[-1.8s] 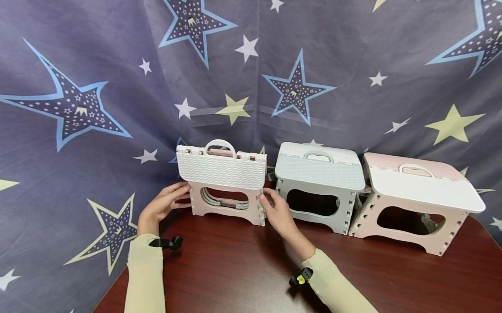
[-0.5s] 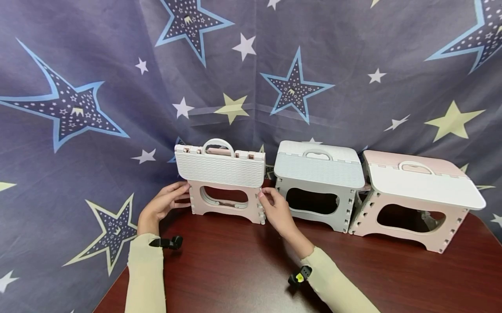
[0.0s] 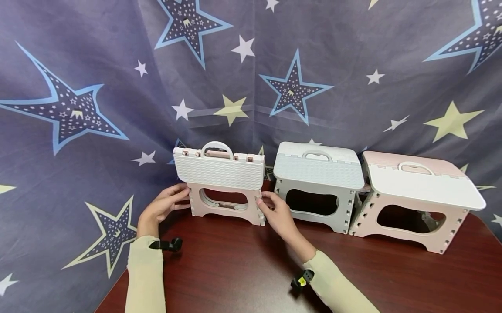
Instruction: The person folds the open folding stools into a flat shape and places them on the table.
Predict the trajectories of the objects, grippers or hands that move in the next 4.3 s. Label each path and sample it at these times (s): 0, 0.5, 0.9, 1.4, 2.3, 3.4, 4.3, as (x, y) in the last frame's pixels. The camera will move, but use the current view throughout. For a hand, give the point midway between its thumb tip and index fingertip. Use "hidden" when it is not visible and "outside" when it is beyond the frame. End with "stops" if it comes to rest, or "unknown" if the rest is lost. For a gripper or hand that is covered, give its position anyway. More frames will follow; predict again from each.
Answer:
small pink folding stool with pale seat: (223, 186) (224, 183) (224, 183) (223, 184) (222, 189) (222, 197) (222, 200)
right hand: (252, 196) (252, 193) (251, 191) (251, 191) (247, 195) (246, 206) (248, 207)

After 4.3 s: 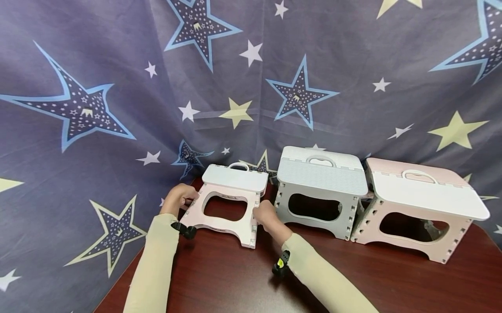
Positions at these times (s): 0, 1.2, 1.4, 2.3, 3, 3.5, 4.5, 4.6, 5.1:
left hand: (192, 197) (191, 197) (190, 197) (193, 196) (229, 166) (265, 160) (273, 179) (273, 181) (274, 187)
right hand: (251, 210) (249, 208) (249, 207) (245, 206) (254, 180) (334, 175) (350, 196) (349, 197) (346, 199)

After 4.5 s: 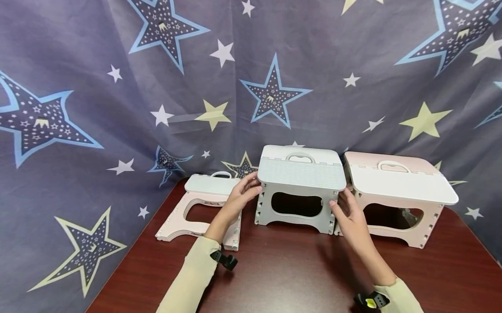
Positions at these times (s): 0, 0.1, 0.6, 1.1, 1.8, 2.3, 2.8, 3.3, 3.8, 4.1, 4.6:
grey-blue folding stool: (300, 185) (299, 185) (299, 185) (295, 185) (292, 185) stops
left hand: (253, 179) (253, 181) (256, 188) (252, 188) (249, 188) stops
right hand: (329, 192) (328, 192) (325, 194) (321, 193) (323, 192) (321, 195) (319, 194) stops

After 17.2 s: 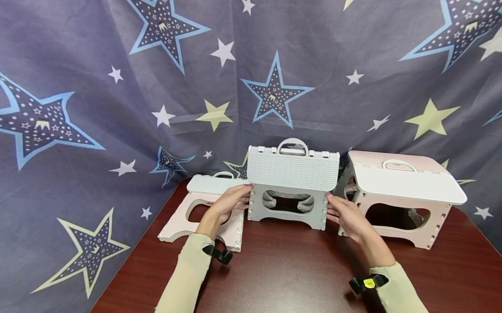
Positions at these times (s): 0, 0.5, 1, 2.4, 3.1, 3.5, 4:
left hand: (247, 188) (248, 188) (247, 185) (249, 181) stops
right hand: (319, 196) (318, 195) (318, 192) (318, 187) stops

